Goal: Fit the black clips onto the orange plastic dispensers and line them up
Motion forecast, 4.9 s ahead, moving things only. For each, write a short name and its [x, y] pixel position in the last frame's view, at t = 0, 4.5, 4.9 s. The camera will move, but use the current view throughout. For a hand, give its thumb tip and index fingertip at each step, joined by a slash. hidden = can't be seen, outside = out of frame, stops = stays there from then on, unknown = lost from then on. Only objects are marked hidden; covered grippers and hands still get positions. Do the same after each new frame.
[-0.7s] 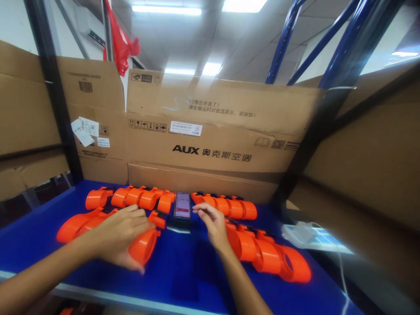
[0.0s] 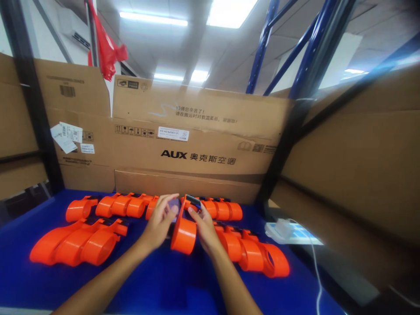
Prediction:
orange plastic tape dispenser: [184, 232] [158, 234] [164, 241]
left hand: [176, 207]/[178, 194] [159, 203]/[158, 210] [167, 206]/[166, 211]
right hand: [189, 206]/[189, 196] [164, 257]/[165, 242] [182, 221]/[181, 211]

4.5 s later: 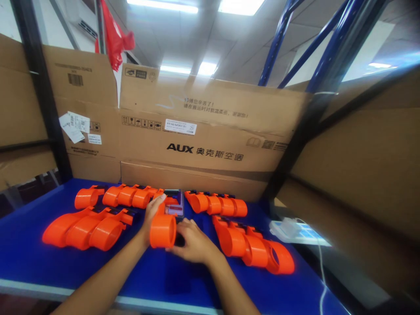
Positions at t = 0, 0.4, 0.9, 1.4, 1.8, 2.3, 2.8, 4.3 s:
orange plastic tape dispenser: [163, 226] [170, 233] [176, 242] [173, 245] [174, 242] [175, 241] [174, 243] [173, 244]
left hand: [165, 195]/[163, 202] [173, 200]/[172, 204] [182, 206]/[181, 205] [182, 208]/[180, 207] [178, 204]/[177, 206] [180, 203]/[178, 206] stops
right hand: [169, 248]/[170, 234] [187, 214]/[187, 204] [187, 214]/[188, 203] [186, 217]/[183, 207] [185, 217]/[183, 203] [190, 217]/[185, 204] [189, 220]/[185, 205] [200, 215]/[197, 216]

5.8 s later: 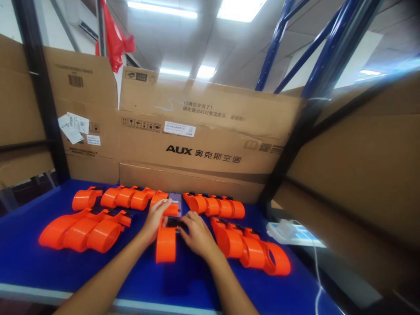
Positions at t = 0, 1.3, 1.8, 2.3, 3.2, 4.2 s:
orange plastic tape dispenser: [167, 240] [169, 248] [162, 239] [156, 232] [172, 216] [130, 239]
left hand: [171, 200]/[170, 207] [178, 210]/[176, 207] unknown
right hand: [182, 227]/[178, 221] [188, 210]/[188, 210] [184, 214]/[184, 216] [173, 223]/[168, 225] [172, 235]/[176, 205] [191, 215]/[187, 207]

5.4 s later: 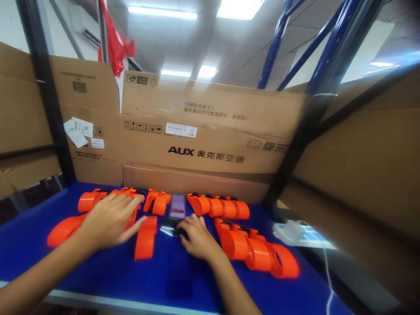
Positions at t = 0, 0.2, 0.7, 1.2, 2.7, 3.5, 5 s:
orange plastic tape dispenser: [146, 239] [146, 239] [146, 239] [139, 233] [124, 236] stops
orange plastic tape dispenser: [125, 216] [125, 208] [189, 247] [197, 228] [197, 231] [174, 242] [169, 245]
left hand: [142, 216]/[143, 198] [141, 210]/[142, 192] [198, 267]/[201, 229] [151, 249]/[159, 224] [157, 226]/[163, 222] [179, 208]/[181, 206] [176, 207]/[178, 210]
right hand: [182, 234]/[178, 229] [174, 235]/[171, 222] [190, 209]/[190, 203] [202, 204]/[201, 200] [200, 205]/[199, 201] [187, 219]/[188, 211] [188, 218]/[190, 223]

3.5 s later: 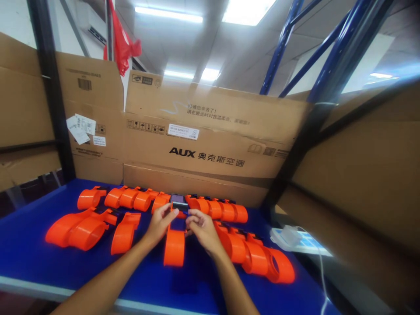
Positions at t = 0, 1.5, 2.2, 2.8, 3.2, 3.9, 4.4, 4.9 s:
orange plastic tape dispenser: [175, 243] [171, 243] [170, 244] [169, 244] [177, 254] [172, 256] [171, 248] [177, 251]
right hand: [186, 221]/[187, 212] [187, 219]/[189, 224] [170, 241]/[170, 238] [186, 218]/[186, 206] [186, 221]/[185, 206] [186, 224]/[185, 205] [187, 221]/[184, 207] [189, 224]/[185, 208]

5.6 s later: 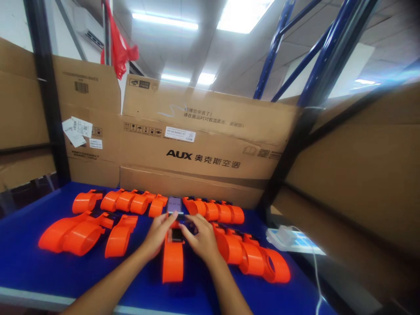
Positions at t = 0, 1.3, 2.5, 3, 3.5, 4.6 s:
orange plastic tape dispenser: [173, 258] [169, 256] [168, 255] [164, 250] [161, 245] [166, 259]
right hand: [184, 225]/[183, 216] [197, 226]/[192, 223] [184, 223]/[180, 213] [179, 228]/[178, 222] [179, 232]/[174, 228] [184, 218]/[182, 215]

